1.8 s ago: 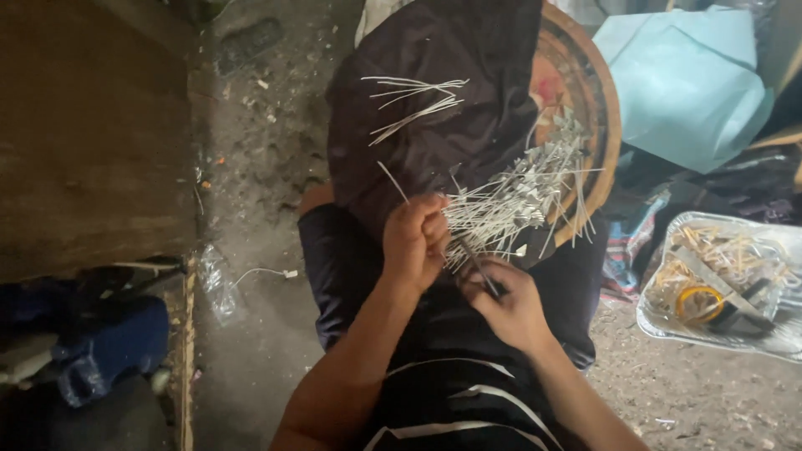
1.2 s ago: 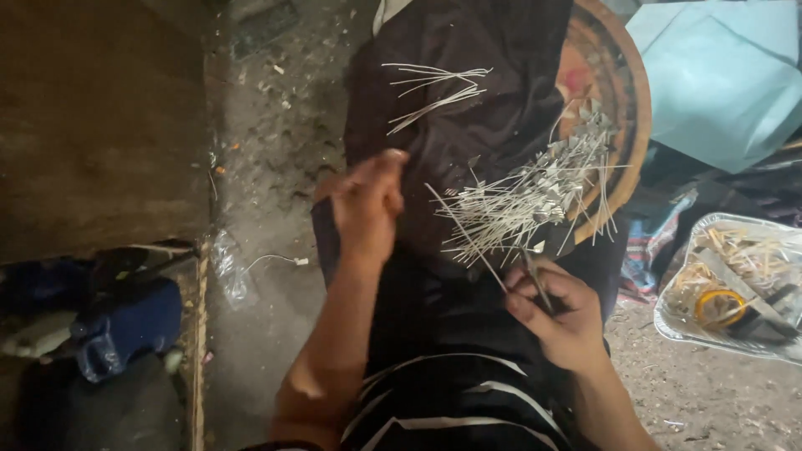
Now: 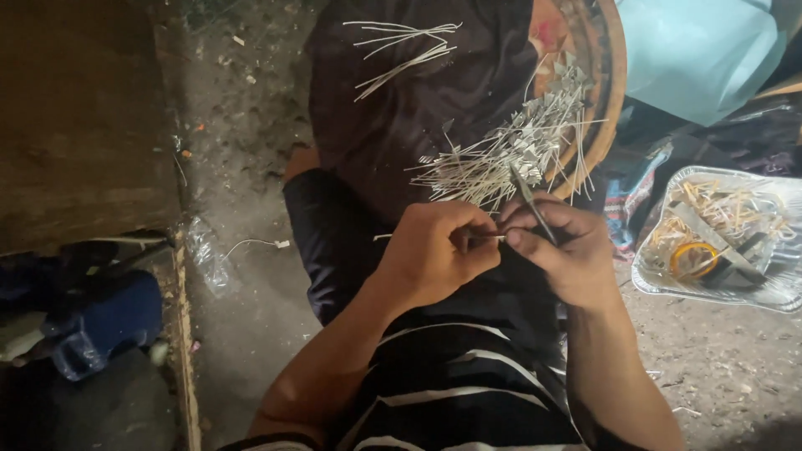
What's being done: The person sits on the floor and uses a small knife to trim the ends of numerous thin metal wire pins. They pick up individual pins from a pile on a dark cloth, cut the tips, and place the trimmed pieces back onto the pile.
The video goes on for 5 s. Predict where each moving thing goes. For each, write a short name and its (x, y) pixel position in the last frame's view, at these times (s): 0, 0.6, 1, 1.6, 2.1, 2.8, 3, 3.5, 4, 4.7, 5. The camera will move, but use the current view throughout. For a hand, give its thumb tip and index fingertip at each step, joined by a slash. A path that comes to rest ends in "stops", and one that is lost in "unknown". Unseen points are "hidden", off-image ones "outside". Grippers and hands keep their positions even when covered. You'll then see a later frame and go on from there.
small metal cutting tool: (531, 204) (556, 206) (525, 249) (514, 250) (518, 268) (495, 286) (488, 287) (489, 278) (602, 258) (504, 192) (474, 177)
thin metal wire pin: (439, 236) (486, 236) (470, 216) (460, 225) (454, 237) (437, 268) (432, 270) (437, 262) (414, 64) (396, 69) (396, 69)
thin metal wire pin: hidden hidden hidden hidden hidden hidden hidden hidden hidden (395, 102) (406, 152)
left hand: (505, 238)/(494, 232) (523, 233)/(507, 248) (502, 216)/(484, 241) (488, 225)/(469, 247) (487, 238)/(458, 260) (464, 272)/(451, 291) (458, 275)/(458, 296) (464, 263)/(458, 278) (421, 61)/(418, 58) (402, 132)/(403, 125) (415, 168)/(413, 170)
right hand: (502, 235)/(508, 233) (524, 233)/(526, 245) (513, 254)/(502, 251) (501, 254)/(510, 281) (511, 272)/(521, 292) (504, 310)/(492, 280) (491, 310)/(484, 287) (482, 283)/(504, 302) (596, 270)/(579, 264) (481, 204)/(505, 212) (458, 225)/(487, 196)

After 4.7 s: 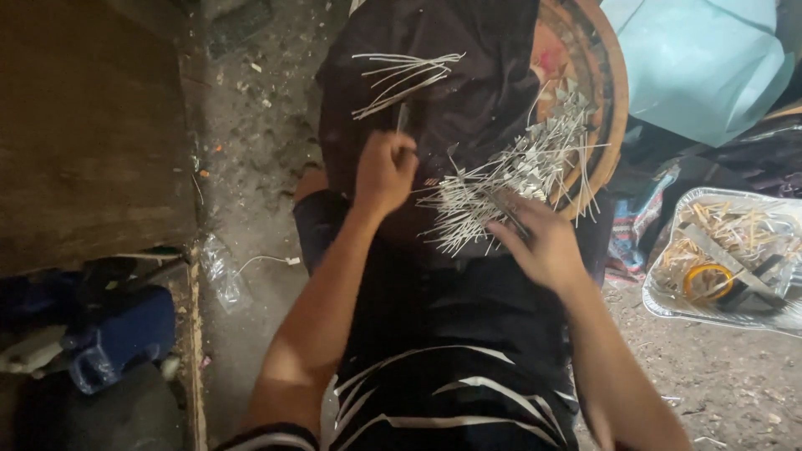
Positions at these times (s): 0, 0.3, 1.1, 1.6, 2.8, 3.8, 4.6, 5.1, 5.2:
small metal cutting tool: (508, 213) (479, 197) (493, 213) hidden (539, 233) (490, 229) (472, 231) (461, 233) (466, 234)
thin metal wire pin: (401, 125) (412, 173) (422, 175) (455, 190) (460, 159) (438, 187) (453, 181) (409, 186) (406, 191)
pile of metal pins with flat tips: (519, 173) (515, 171) (530, 176) (533, 176) (534, 173) (534, 173) (546, 165) (534, 164) (534, 164)
left hand: (408, 154)/(410, 147) (421, 188)/(419, 190) (432, 197)/(428, 180) (444, 200)/(454, 189) (456, 183)/(454, 176) (472, 200)/(468, 190) (465, 185)/(464, 187) (454, 169)/(455, 179) (444, 170)/(446, 176)
right hand: (485, 224)/(510, 232) (464, 244)/(492, 215) (493, 226)/(510, 228) (495, 230)/(509, 231) (527, 244)/(514, 255) (482, 231)/(485, 260) (482, 222)/(488, 220) (445, 250)/(453, 262) (450, 257)/(459, 262)

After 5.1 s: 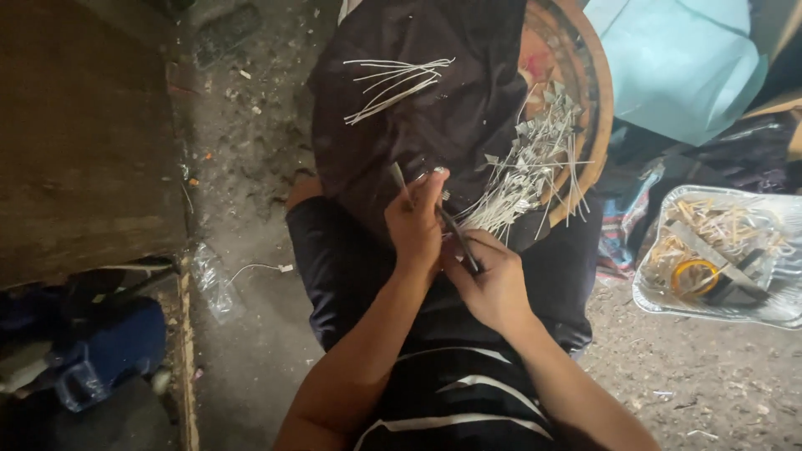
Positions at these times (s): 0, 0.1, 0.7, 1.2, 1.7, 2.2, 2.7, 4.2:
small metal cutting tool: (457, 236) (462, 237) (524, 242) (556, 224) (546, 218) (523, 257) (520, 262) (514, 278)
thin metal wire pin: (405, 190) (400, 195) (472, 223) (458, 216) (462, 244) (458, 232) (463, 238) (458, 248)
left hand: (449, 173)/(450, 183) (439, 174)/(441, 180) (462, 184)/(456, 171) (489, 219)/(485, 218) (512, 251)/(490, 257) (499, 226)/(481, 256) (501, 238)/(481, 260) (494, 256)/(485, 275)
right hand: (442, 253)/(450, 264) (447, 260)/(456, 265) (498, 263)/(504, 270) (525, 242)/(523, 246) (516, 246)/(518, 250) (513, 266)/(502, 288) (512, 261)/(521, 292) (507, 284)/(516, 307)

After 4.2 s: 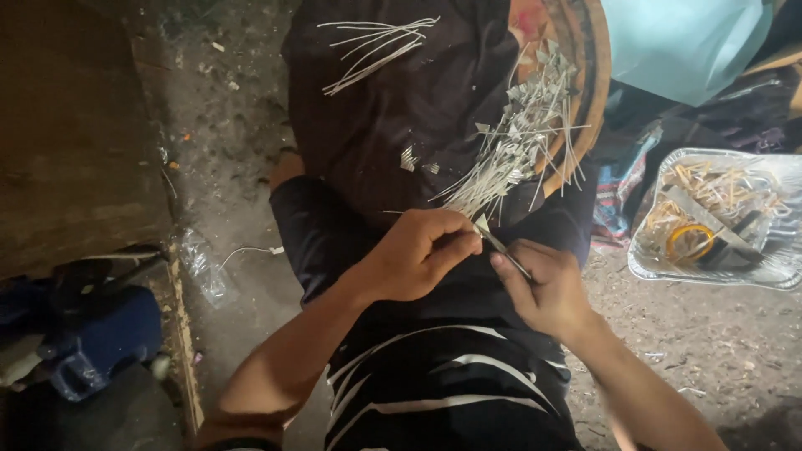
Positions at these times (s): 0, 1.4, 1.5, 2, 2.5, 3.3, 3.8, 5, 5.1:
small metal cutting tool: (505, 253) (587, 224) (582, 221) (554, 221) (471, 213) (469, 204) (472, 195) (482, 237) (488, 236)
thin metal wire pin: (441, 227) (384, 61) (375, 69) stops
thin metal wire pin: hidden hidden (398, 82) (399, 145) (397, 167) (421, 189) (407, 159) (457, 236) (459, 234)
left hand: (482, 232)/(474, 253) (383, 69)/(395, 47) (382, 94)/(392, 80) (407, 163)/(398, 162) (447, 180)/(442, 171) (456, 185)/(454, 191) (448, 156)/(460, 159) (446, 175)/(449, 169) (449, 181)/(451, 174)
right hand: (498, 260)/(507, 283) (582, 238)/(558, 248) (575, 233)/(551, 245) (545, 227)/(526, 247) (465, 220)/(469, 235) (468, 216)/(469, 237) (446, 216)/(448, 213) (467, 251)/(464, 265) (475, 246)/(469, 254)

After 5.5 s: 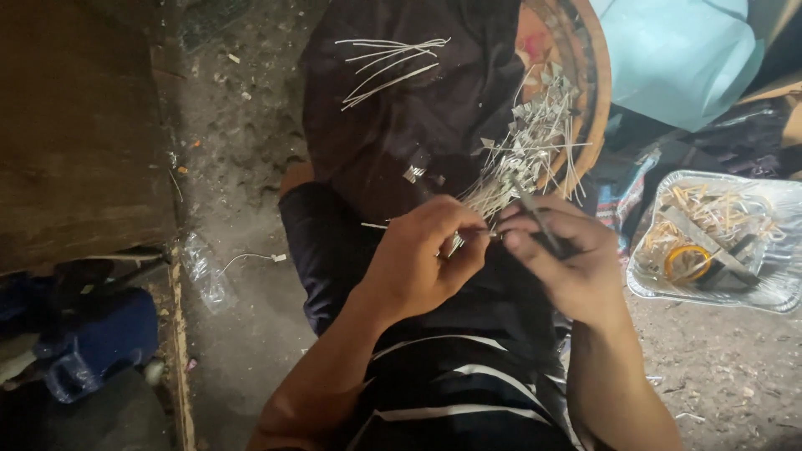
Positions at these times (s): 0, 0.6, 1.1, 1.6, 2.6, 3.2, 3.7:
small metal cutting tool: (536, 219) (519, 220) (500, 248) (503, 260) (507, 275) (498, 262) (598, 247)
thin metal wire pin: (426, 231) (445, 231) (444, 225) (431, 231) (438, 233) (440, 230) hidden
left hand: (487, 236)/(484, 231) (497, 244)/(480, 260) (481, 228)/(466, 250) (470, 234)/(446, 260) (474, 245)/(453, 269) (472, 241)/(474, 253) (455, 117)/(458, 97)
right hand: (503, 237)/(505, 233) (496, 243)/(499, 252) (489, 254)/(494, 274) (493, 266)/(498, 279) (495, 283)/(492, 278) (478, 258)/(501, 294) (586, 254)/(570, 252)

